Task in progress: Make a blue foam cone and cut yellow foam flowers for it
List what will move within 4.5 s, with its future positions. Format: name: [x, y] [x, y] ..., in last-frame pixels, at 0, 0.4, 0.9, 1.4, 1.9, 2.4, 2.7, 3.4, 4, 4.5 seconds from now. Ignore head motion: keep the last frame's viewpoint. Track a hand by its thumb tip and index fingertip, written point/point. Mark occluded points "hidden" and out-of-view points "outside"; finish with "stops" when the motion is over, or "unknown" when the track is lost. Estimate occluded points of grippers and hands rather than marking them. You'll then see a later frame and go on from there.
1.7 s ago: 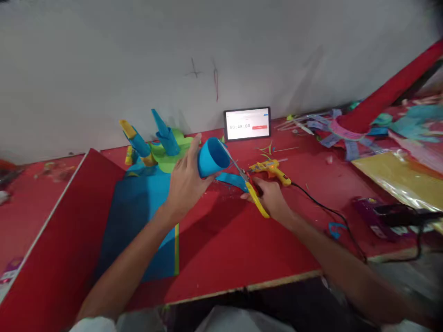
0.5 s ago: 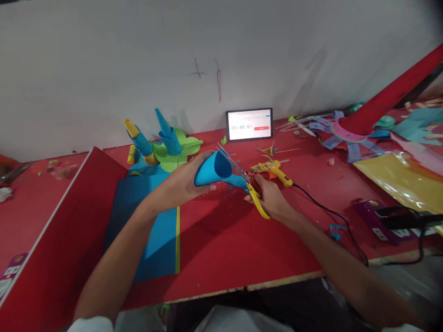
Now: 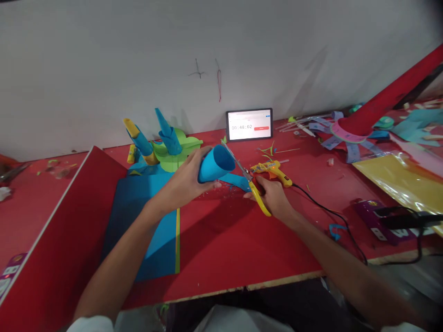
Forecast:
blue foam cone: [210, 167] [206, 175] [208, 180] [206, 166] [205, 164] [203, 164] [202, 159] [201, 156] [198, 158] [201, 166]
left hand: [223, 181]/[215, 148] [213, 186]/[215, 153] [214, 189]/[216, 166] [220, 178]/[211, 146] [221, 178]/[212, 145] [219, 177]/[210, 147] [213, 168]/[201, 137] [197, 163]/[200, 139] [200, 168]/[202, 148] [206, 178]/[209, 158]
right hand: [240, 190]/[259, 191] [243, 187]/[258, 189] [244, 186]/[259, 189] [248, 186]/[251, 182] [247, 191]/[253, 189] [242, 190]/[259, 190] [243, 188]/[259, 189] [242, 189]/[258, 191] [246, 191]/[249, 183] [243, 192]/[251, 185]

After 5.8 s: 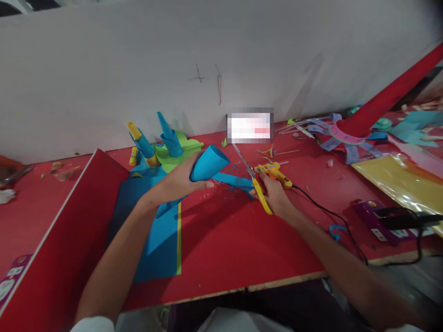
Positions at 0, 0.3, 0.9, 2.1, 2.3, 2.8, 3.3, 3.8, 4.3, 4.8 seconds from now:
blue foam cone: [201, 170] [199, 166] [200, 179] [181, 227] [181, 227] [181, 227] [181, 227] [181, 227] [178, 232] [187, 218]
scissors with yellow and red handles: [253, 177] [251, 177] [247, 183] [249, 179] [249, 178] [238, 183] [234, 185] [220, 171] [215, 175] [215, 175]
left hand: [217, 182]/[208, 149] [212, 176]/[206, 150] [210, 197]/[215, 166] [206, 173]/[208, 169] [203, 170]/[205, 173] [206, 169]/[205, 173] [203, 167]/[202, 170] [199, 162]/[198, 166] [198, 158]/[195, 165] [179, 144]/[174, 136]
right hand: [248, 190]/[253, 184] [247, 190]/[254, 186] [242, 195]/[252, 190] [246, 187]/[260, 190] [246, 187]/[257, 189] [247, 191]/[247, 183] [243, 193]/[243, 186] [225, 176]/[222, 168] [175, 229]/[179, 200] [193, 222]/[185, 199]

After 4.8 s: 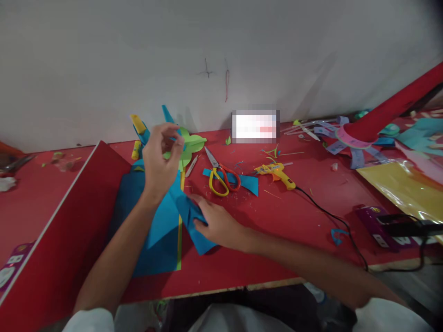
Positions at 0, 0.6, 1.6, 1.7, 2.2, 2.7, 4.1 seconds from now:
blue foam cone: [190, 215] [236, 151] [213, 126] [208, 130] [219, 122] [188, 140] [165, 137]
left hand: [185, 139]/[179, 131] [240, 156]/[229, 150] [219, 142]/[202, 125] [217, 138]/[203, 127] [230, 135]/[219, 125] [200, 151]/[188, 139] [178, 130]/[183, 133]
right hand: [195, 218]/[187, 195] [244, 177]/[245, 161] [240, 183]/[233, 170] [238, 186]/[230, 174] [239, 184]/[230, 184] [237, 186]/[230, 189] [221, 180]/[221, 169]

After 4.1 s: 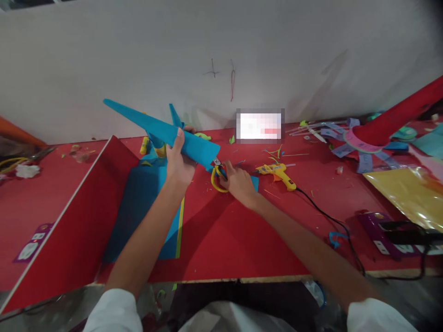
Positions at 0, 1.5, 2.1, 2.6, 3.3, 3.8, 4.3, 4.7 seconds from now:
blue foam cone: [170, 135] [213, 153] [217, 173] [215, 156] [203, 144] [204, 146] [204, 139] [205, 145]
scissors with yellow and red handles: [219, 170] [269, 161] [255, 167] [273, 162] [249, 169] [250, 169] [255, 169] [250, 169]
left hand: [183, 129]/[188, 132] [227, 159]/[231, 150] [218, 182]/[227, 158] [219, 172]/[215, 156] [210, 164]/[202, 140] [212, 162]/[204, 139] [213, 154]/[200, 133] [208, 158]/[203, 135]
right hand: [223, 178]/[223, 168] [244, 173]/[259, 177] [236, 178]/[250, 178] [248, 170]/[259, 175] [239, 181]/[253, 179] [239, 179]/[258, 181] [244, 177]/[249, 178] [241, 179]/[255, 179]

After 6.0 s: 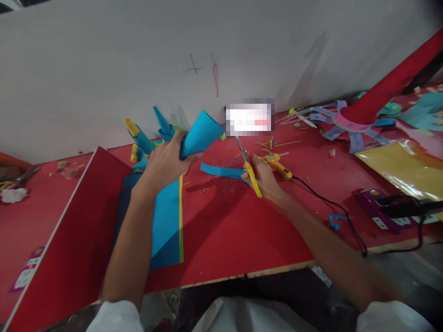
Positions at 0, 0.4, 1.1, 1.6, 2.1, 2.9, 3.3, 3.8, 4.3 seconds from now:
left hand: [202, 151]/[187, 137] [196, 159]/[194, 133] [193, 154]/[190, 130] [197, 154]/[191, 132] [202, 153]/[192, 135] [200, 156]/[189, 135] [202, 157]/[194, 138] [201, 152]/[187, 134] [197, 147]/[187, 128]

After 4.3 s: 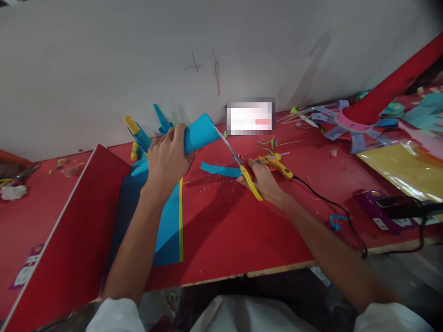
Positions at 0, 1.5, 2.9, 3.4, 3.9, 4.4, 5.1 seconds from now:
scissors with yellow and red handles: [240, 163] hidden [250, 159] [245, 160] [242, 161] stops
left hand: [198, 146]/[188, 126] [206, 154]/[193, 140] [197, 148]/[196, 132] [214, 159]/[198, 126] [204, 155]/[194, 125] [202, 155]/[197, 125] [203, 151]/[193, 121]

